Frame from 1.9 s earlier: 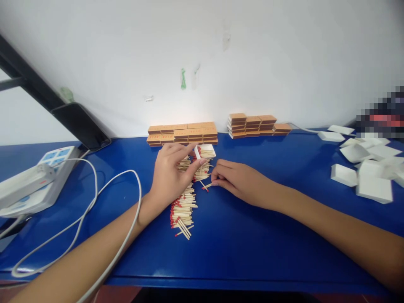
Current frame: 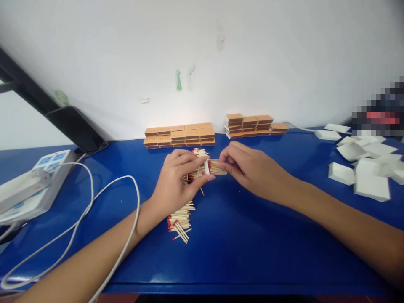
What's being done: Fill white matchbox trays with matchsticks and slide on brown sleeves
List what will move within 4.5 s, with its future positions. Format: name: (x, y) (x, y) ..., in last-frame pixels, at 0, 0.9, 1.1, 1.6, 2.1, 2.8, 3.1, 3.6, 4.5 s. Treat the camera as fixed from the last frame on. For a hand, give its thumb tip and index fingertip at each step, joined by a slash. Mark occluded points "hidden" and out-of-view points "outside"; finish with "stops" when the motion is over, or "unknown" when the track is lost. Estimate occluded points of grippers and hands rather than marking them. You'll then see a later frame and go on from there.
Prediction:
white matchbox tray: (216, 167) (200, 153) (201, 153) (198, 150) (197, 150) (198, 148) (197, 151) (205, 156) (208, 156)
few red-tipped matchsticks: hidden hidden hidden (201, 182) (201, 182) (203, 180) (204, 181) (210, 158) (210, 156)
left hand: (214, 178)/(214, 159) (202, 160)/(197, 147) (202, 160)/(196, 148) (198, 159)/(193, 145) (198, 158)/(193, 145) (200, 159)/(194, 146) (198, 158)/(194, 146) (204, 164)/(200, 149) (206, 166)/(203, 150)
right hand: (221, 162)/(224, 164) (207, 180)/(210, 182) (207, 180)/(211, 181) (214, 175)/(217, 177) (209, 172)/(207, 173) (209, 178)/(210, 178) (211, 178)/(213, 181) (221, 154)/(222, 161) (224, 155)/(222, 159)

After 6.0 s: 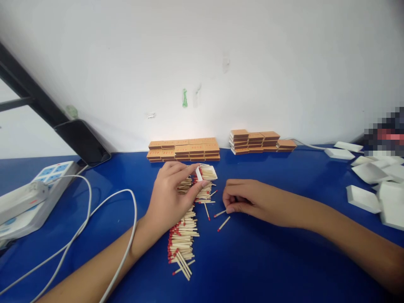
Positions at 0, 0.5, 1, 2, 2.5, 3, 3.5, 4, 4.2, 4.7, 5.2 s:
white matchbox tray: (207, 173) (207, 173) (219, 184) (205, 169) (207, 170) (207, 171) (203, 169) (215, 178) (217, 179) (217, 179) (207, 168)
pair of red-tipped matchsticks: (221, 215) (220, 221) (220, 184) hidden hidden hidden hidden hidden hidden hidden hidden
few red-tipped matchsticks: hidden hidden hidden (205, 202) (209, 206) (206, 205) (216, 186) (217, 177) (219, 178) (220, 179) hidden
left hand: (207, 182)/(202, 168) (207, 183)/(202, 168) (218, 197)/(217, 176) (204, 178)/(200, 163) (206, 179)/(204, 163) (207, 181)/(205, 164) (202, 178)/(199, 161) (212, 188)/(211, 169) (214, 190)/(214, 171) (215, 190)/(213, 170) (205, 179)/(201, 161)
right hand: (225, 205)/(231, 211) (224, 215)/(232, 223) (226, 185)/(228, 189) (218, 206)/(218, 208) (217, 208)/(224, 209) (215, 203)/(216, 206) (225, 183)/(227, 186) (229, 176)/(232, 178) (230, 176)/(232, 179) (229, 181)/(233, 185) (221, 192)/(219, 192)

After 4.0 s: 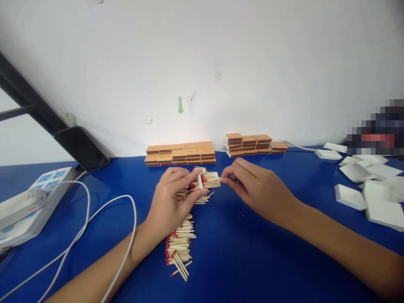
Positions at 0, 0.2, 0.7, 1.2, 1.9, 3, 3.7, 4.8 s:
white matchbox tray: (210, 180) (212, 181) (212, 181) (202, 171) (204, 174) (205, 176) (206, 179) (208, 182)
left hand: (208, 191)/(206, 172) (209, 193)/(209, 174) (210, 192)/(208, 173) (201, 182)/(197, 164) (203, 183)/(200, 166) (204, 186)/(202, 169) (207, 188)/(204, 170) (209, 191)/(207, 172)
right hand: (224, 178)/(226, 180) (224, 178)/(226, 181) (223, 183)/(227, 186) (217, 194)/(215, 194) (208, 210)/(208, 211) (225, 186)/(230, 190) (224, 185)/(224, 188) (231, 185)/(232, 188)

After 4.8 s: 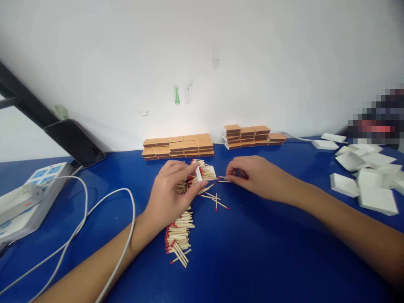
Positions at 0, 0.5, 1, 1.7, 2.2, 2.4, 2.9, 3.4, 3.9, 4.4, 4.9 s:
white matchbox tray: (206, 173) (207, 173) (205, 171) (210, 174) (210, 172) (209, 173) (211, 174) (205, 166) (209, 171) (212, 175) (202, 166)
few red-tipped matchsticks: (223, 179) (222, 182) (221, 177) (213, 174) (212, 170) (212, 174) (213, 175) (210, 168) (211, 171) (213, 176) hidden
left hand: (207, 182)/(205, 163) (207, 182)/(205, 163) (206, 180)/(202, 163) (209, 185)/(207, 166) (208, 184)/(205, 167) (208, 185)/(206, 166) (209, 186)/(208, 166) (202, 176)/(199, 160) (207, 181)/(204, 164) (211, 187)/(209, 167) (202, 174)/(198, 159)
right hand: (228, 176)/(230, 179) (228, 181)/(231, 181) (229, 174)/(232, 178) (222, 173)/(224, 177) (224, 169)/(224, 174) (222, 172)/(223, 177) (220, 175)/(223, 179) (221, 170)/(223, 170) (223, 170)/(222, 172) (221, 177)/(224, 180) (221, 188)/(219, 190)

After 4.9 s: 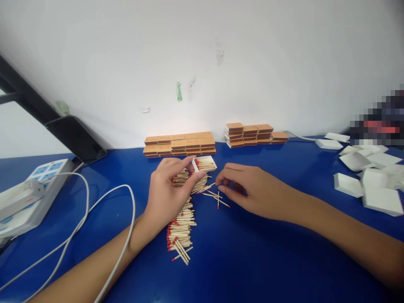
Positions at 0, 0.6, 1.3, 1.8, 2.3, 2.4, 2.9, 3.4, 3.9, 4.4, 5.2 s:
white matchbox tray: (205, 164) (208, 168) (208, 167) (209, 169) (208, 169) (208, 168) (214, 173) (216, 175) (204, 163) (207, 167) (208, 167)
pair of red-tipped matchsticks: (221, 201) (221, 201) (221, 201) (222, 205) (221, 206) (222, 207) (218, 172) hidden hidden hidden hidden
few red-tipped matchsticks: hidden hidden hidden hidden (214, 193) (214, 193) (214, 193) (214, 193) (214, 193) (210, 193) (215, 184)
left hand: (204, 172)/(200, 157) (207, 177)/(203, 160) (207, 178)/(205, 160) (208, 178)/(205, 160) (207, 178)/(205, 160) (207, 178)/(204, 161) (213, 185)/(211, 165) (214, 185)/(214, 165) (202, 171)/(199, 158) (206, 176)/(202, 159) (206, 176)/(203, 160)
right hand: (223, 187)/(220, 189) (223, 193)/(227, 200) (226, 193)/(226, 197) (224, 197)/(227, 204) (225, 200)/(227, 205) (226, 200)/(230, 206) (224, 172)/(225, 176) (224, 173)/(225, 175) (219, 191)/(224, 189) (217, 192)/(219, 196) (221, 180)/(224, 184)

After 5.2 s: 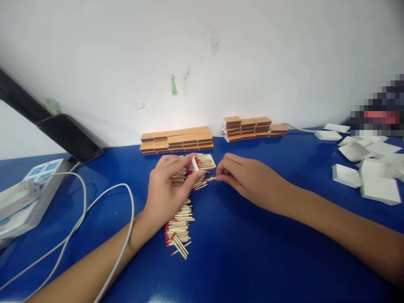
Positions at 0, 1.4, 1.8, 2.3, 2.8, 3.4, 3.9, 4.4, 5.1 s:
white matchbox tray: (204, 162) (209, 165) (208, 166) (212, 170) (213, 170) (210, 168) (213, 171) (212, 169) (210, 168)
few red-tipped matchsticks: (211, 179) (214, 165) (211, 167) hidden hidden hidden hidden hidden hidden
left hand: (203, 172)/(199, 155) (206, 176)/(203, 156) (207, 177)/(205, 158) (210, 181)/(209, 161) (212, 181)/(210, 163) (208, 178)/(204, 160) (212, 183)/(206, 167) (211, 182)/(206, 166) (209, 180)/(204, 164)
right hand: (218, 175)/(221, 179) (223, 163)/(225, 165) (221, 169)/(219, 172) (220, 177)/(202, 161) (222, 178)/(205, 164) (217, 176)/(211, 162) (304, 128)/(323, 131) (306, 126)/(328, 130) (280, 123)/(285, 129)

